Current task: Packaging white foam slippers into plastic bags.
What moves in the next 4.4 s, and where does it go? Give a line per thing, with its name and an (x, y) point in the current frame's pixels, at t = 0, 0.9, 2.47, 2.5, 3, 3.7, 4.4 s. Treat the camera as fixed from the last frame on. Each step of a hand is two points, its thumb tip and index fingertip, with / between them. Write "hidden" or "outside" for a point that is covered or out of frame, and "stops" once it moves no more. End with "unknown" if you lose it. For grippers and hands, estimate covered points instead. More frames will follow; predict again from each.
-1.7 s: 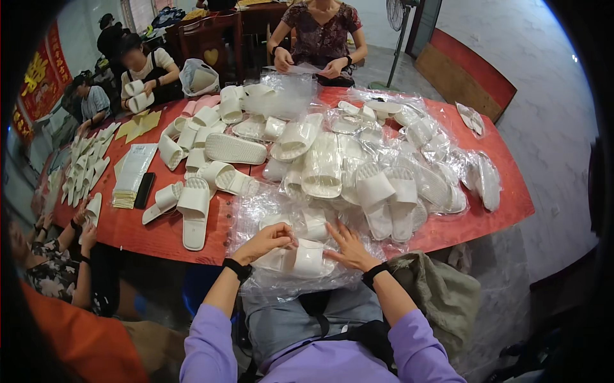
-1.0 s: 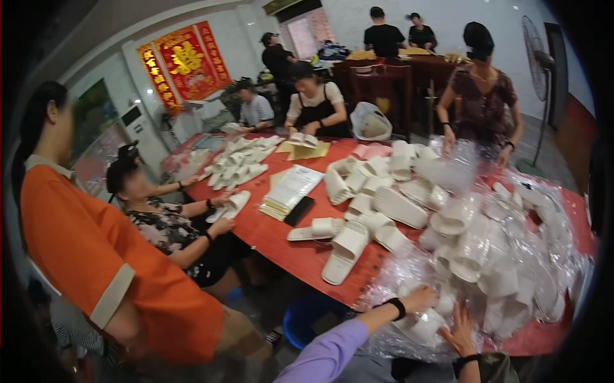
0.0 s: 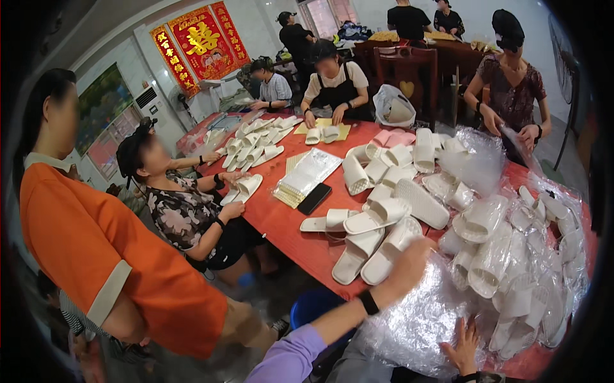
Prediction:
pair of white foam slippers: (518, 312) (518, 312) (518, 312) (518, 312) (529, 314) (449, 319) (437, 313)
clear plastic bag: (518, 315) (518, 315) (518, 315) (518, 315) (527, 316) (449, 319) (436, 312)
left hand: (426, 255)/(431, 248) (428, 321)/(439, 300) (423, 324)/(439, 295) (424, 323)/(441, 294) (436, 350)/(451, 322) (430, 330)/(443, 319) (413, 276)/(412, 275)
right hand: (440, 349)/(465, 320) (471, 318)/(471, 308) (508, 324)/(509, 306) (511, 327)/(512, 306) (540, 306)/(545, 278) (465, 315)/(491, 305) (461, 323)/(484, 304)

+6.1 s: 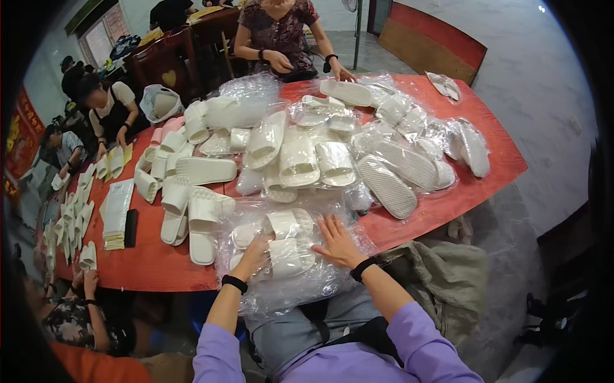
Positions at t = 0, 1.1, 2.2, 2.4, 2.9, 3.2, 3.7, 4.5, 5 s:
clear plastic bag: (286, 243) (317, 240) hidden hidden hidden hidden hidden hidden hidden
thin plastic tag fastener: hidden hidden (380, 211) (425, 221) (409, 291) (379, 324) (284, 300) (274, 267) (302, 209)
left hand: (270, 251)/(275, 244) (297, 259)/(284, 242) (301, 258)/(286, 243) (295, 257)/(281, 246) (317, 290)/(320, 272) (350, 323)/(354, 316) (285, 310)/(283, 306) (275, 272)/(271, 271) (275, 258)/(271, 259)
right hand: (313, 247)/(321, 220) (356, 221)/(351, 214) (385, 207)/(387, 209) (437, 218)/(433, 218) (440, 290)/(441, 289) (424, 324)/(424, 321) (359, 255)/(351, 245) (287, 259)/(296, 240) (305, 209)/(303, 207)

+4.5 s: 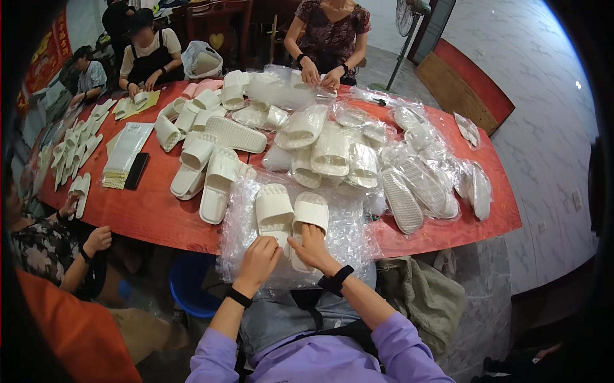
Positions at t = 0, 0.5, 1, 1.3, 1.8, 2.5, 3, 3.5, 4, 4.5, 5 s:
pair of white foam slippers: (292, 222) (292, 225) (292, 224) (291, 225) (290, 230) (292, 230) (292, 231) (290, 237) stops
thin plastic tag fastener: (279, 245) (318, 197) (308, 188) (304, 185) (289, 201) (271, 195) (278, 193) (284, 204) (298, 206) (294, 207) (297, 212)
left hand: (279, 251)/(276, 249) (281, 238)/(277, 237) (282, 238)/(278, 238) (281, 236)/(278, 229) (283, 243)/(279, 236) (286, 243)/(281, 235) (285, 244)/(283, 234) (276, 213)/(280, 207) (289, 207)/(291, 205) (288, 209)/(289, 208) (290, 214)/(292, 211)
right hand: (290, 242)/(302, 226) (322, 198)/(319, 196) (307, 192)/(310, 192) (304, 189)/(306, 187) (290, 200)/(292, 197) (271, 197)/(273, 194) (278, 194)/(280, 192) (292, 207)/(293, 205) (309, 205)/(309, 204) (306, 205)/(303, 201) (302, 212)/(304, 209)

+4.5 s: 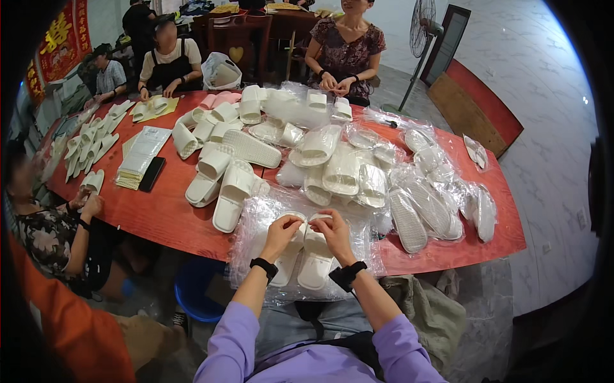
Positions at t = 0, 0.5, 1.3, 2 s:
right hand: (318, 220)/(316, 216) (314, 227)/(315, 224) (309, 230)/(312, 228) (336, 227)/(333, 223)

